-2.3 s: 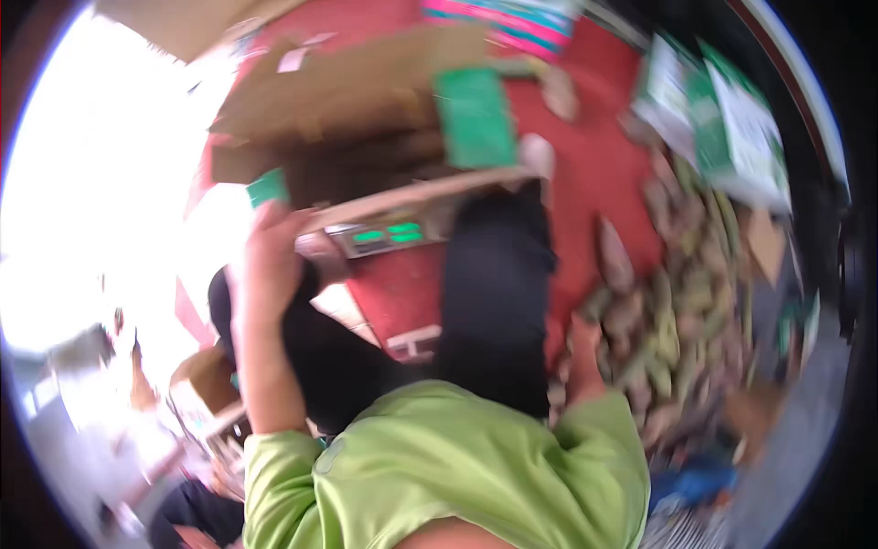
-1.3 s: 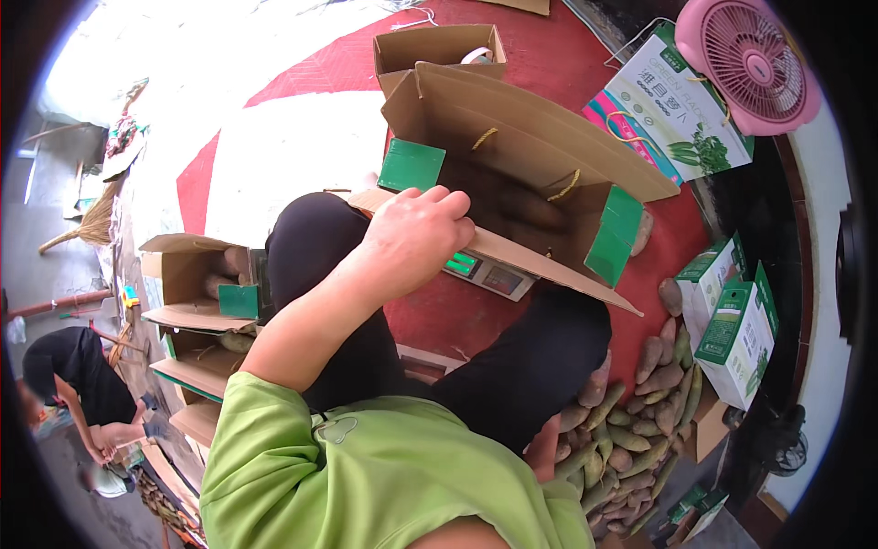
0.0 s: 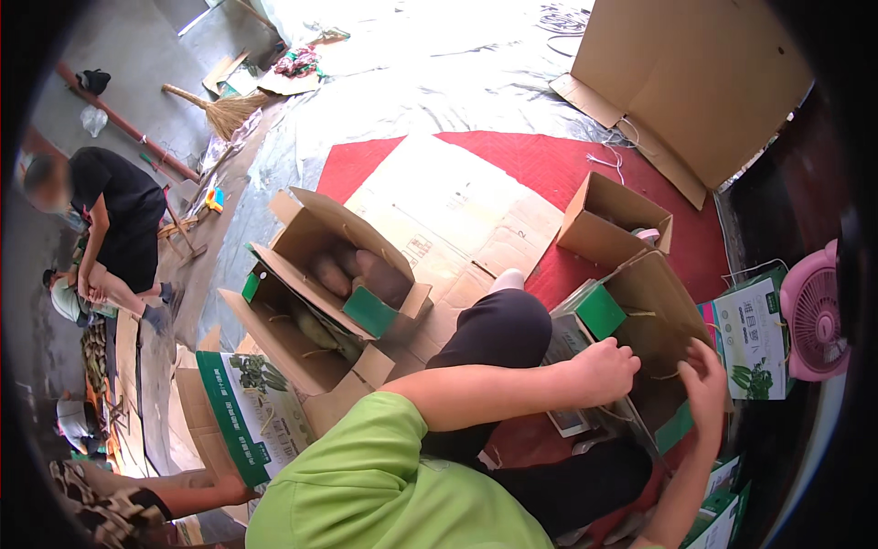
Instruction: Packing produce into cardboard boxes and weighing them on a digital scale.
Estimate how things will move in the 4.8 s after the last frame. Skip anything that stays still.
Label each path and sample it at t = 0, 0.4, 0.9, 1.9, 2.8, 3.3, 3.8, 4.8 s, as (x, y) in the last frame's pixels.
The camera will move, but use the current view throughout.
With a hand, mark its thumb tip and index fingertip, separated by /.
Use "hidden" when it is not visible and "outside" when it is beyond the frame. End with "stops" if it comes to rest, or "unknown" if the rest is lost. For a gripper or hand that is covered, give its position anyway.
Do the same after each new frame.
open green and white cardboard produce box: (631, 360) (636, 362) (634, 354) (646, 386) (646, 388) (648, 385) (640, 385) (651, 405)
long green radish: hidden hidden hidden hidden outside outside (693, 445) hidden
left hand: (609, 390)/(606, 387) (610, 383)/(607, 380) (602, 376)/(603, 374) (600, 360)/(608, 362) (592, 369)/(606, 370) (603, 388)/(616, 386) (600, 388)/(614, 386) (628, 395)/(649, 387)
right hand: (685, 370)/(696, 342) (670, 492)/(677, 489) (592, 462)/(604, 456) (528, 490)/(538, 490) outside outside (678, 503)/(695, 484) (550, 520)/(554, 515)

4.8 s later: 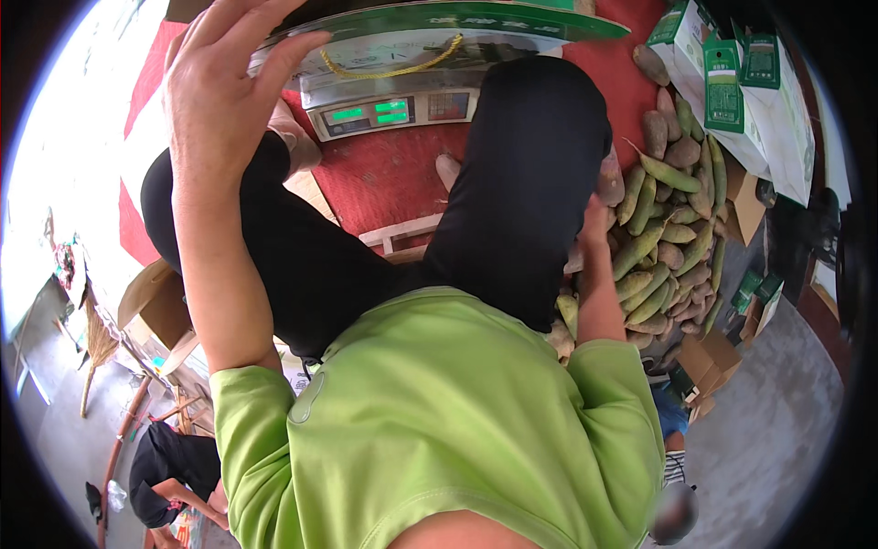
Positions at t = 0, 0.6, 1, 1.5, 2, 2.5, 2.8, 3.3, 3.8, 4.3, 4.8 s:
open green and white cardboard produce box: (412, 38) (412, 38) (412, 38) (412, 38) (412, 38) (412, 38) outside outside outside (382, 12) outside
oblong purple radish: hidden hidden hidden (557, 125) (557, 125) (557, 125) (571, 117) (593, 103) outside outside hidden
left hand: (312, 38)/outside (241, 23)/(254, 4) (222, 26)/(232, 6) (231, 21)/outside (221, 30)/(234, 10) (246, 43)/(252, 15) (343, 76)/(301, 37) (347, 75)/(305, 42) (341, 56)/(316, 36) (330, 42)/(315, 20) (297, 27)/(299, 7)
right hand: (574, 196)/(573, 187) (502, 233)/(502, 227) (578, 243)/(584, 239) (544, 228)/(548, 221) (546, 224)/(550, 218) (549, 152)/(578, 139) (556, 149)/(585, 134) (574, 130)/(591, 122) outside outside (639, 78)/(642, 68)

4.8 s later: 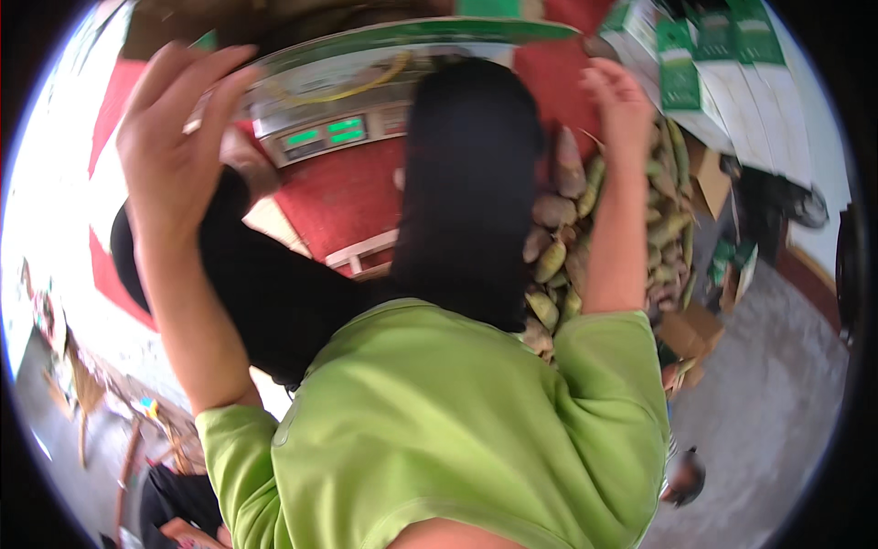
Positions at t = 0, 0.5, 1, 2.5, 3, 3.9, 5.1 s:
open green and white cardboard produce box: (370, 48) (370, 48) (370, 48) (309, 37) (334, 35) (347, 37) (347, 37)
thick brownish purple radish: hidden hidden hidden hidden hidden (574, 264) (583, 223)
left hand: (240, 74)/(240, 52) (178, 77)/(191, 57) (182, 79)/(193, 55) (260, 95)/(242, 73) (256, 76)/(237, 59) (234, 68)/(234, 43) (228, 71)/(237, 43)
right hand: (588, 74)/(591, 63) (472, 224)/(474, 217) (542, 241)/(560, 227) (717, 40)/(726, 16) (605, 37)/(609, 17) (460, 210)/(459, 207) (562, 238)/(588, 221)

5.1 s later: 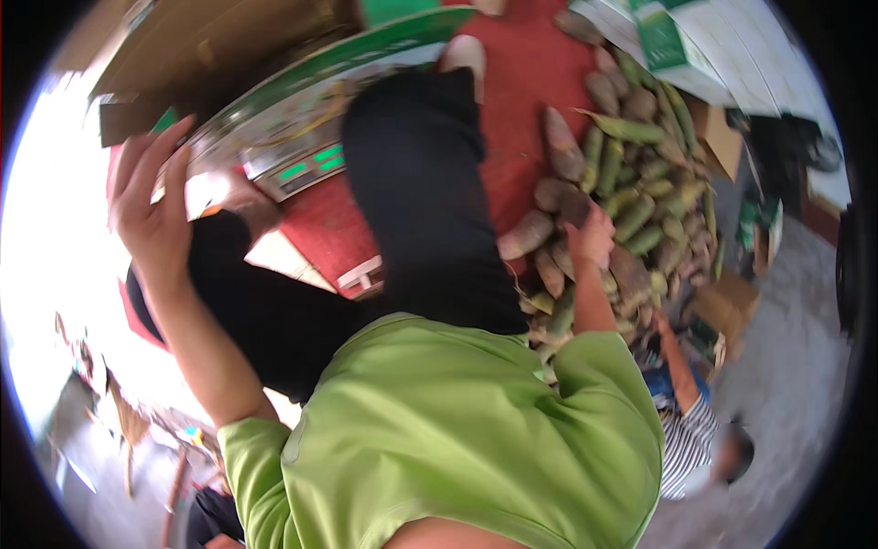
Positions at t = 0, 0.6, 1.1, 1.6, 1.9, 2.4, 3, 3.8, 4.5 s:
open green and white cardboard produce box: (274, 80) (252, 72) (243, 57) (237, 72) (231, 79) (251, 91) (248, 67) (266, 47) (77, 256)
thick brownish purple radish: (575, 210) (569, 207) outside (156, 90) (187, 110) hidden hidden hidden hidden
left hand: (185, 146)/(185, 122) (214, 148)/(194, 134) (225, 181)/(202, 172) (217, 179)/(198, 169) (195, 161)/(177, 148) (177, 158)/(157, 135) (202, 151)/(180, 131) (237, 125)/(238, 127) (101, 365)/(104, 361)
right hand: (569, 228)/(593, 205) (572, 233)/(602, 205) (562, 70)/(597, 2) (267, 83)/(249, 23) (257, 47)/outside (526, 21)/(524, 7) outside outside unknown

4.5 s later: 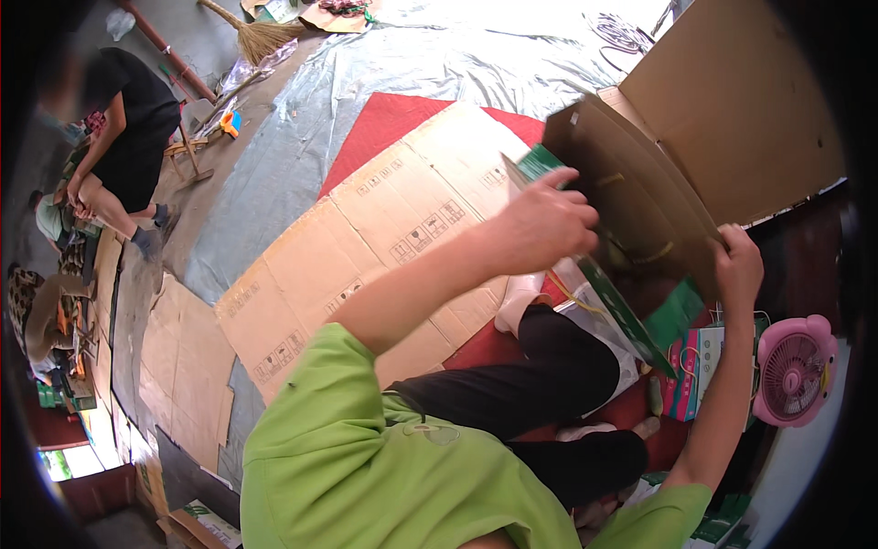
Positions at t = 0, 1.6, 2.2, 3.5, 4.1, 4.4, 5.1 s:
open green and white cardboard produce box: (624, 240) (271, 294) (308, 280) (298, 316) (299, 306) hidden hidden
left hand: (569, 242)/(570, 249) (420, 301)/(417, 291) (354, 329)/(353, 316) (301, 261)/(292, 246) (296, 285)/(303, 270) (441, 243)/(446, 236) (615, 375)/(626, 375)
right hand: (714, 239)/(718, 235) (636, 495)/(634, 493) unknown

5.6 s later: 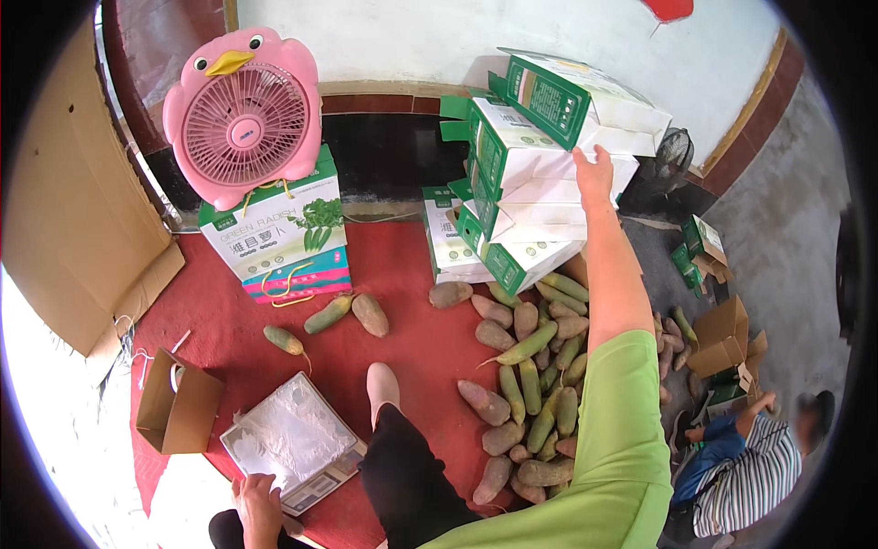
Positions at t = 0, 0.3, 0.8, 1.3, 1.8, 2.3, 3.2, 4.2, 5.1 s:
green and white cardboard produce box: (583, 103) (583, 103) (579, 102) (523, 108) (530, 110) (512, 114) (547, 380) (274, 397) (208, 501)
left hand: (277, 492)/(272, 480) (278, 490)/(272, 477) (278, 485)/(274, 475) (276, 485)/(272, 475) (276, 487)/(273, 476) (278, 493)/(274, 482) (270, 508)/(267, 497) (255, 524)/(246, 510) (232, 524)/(184, 506)
right hand: (570, 150)/(588, 147) (468, 126)/(494, 115) (537, 123)/(560, 121) (404, 126)/(422, 107) (585, 134)/(592, 118) (611, 158)/(614, 160) (640, 235)/(636, 226) (342, 184)/(358, 160) (282, 439)/(273, 416)

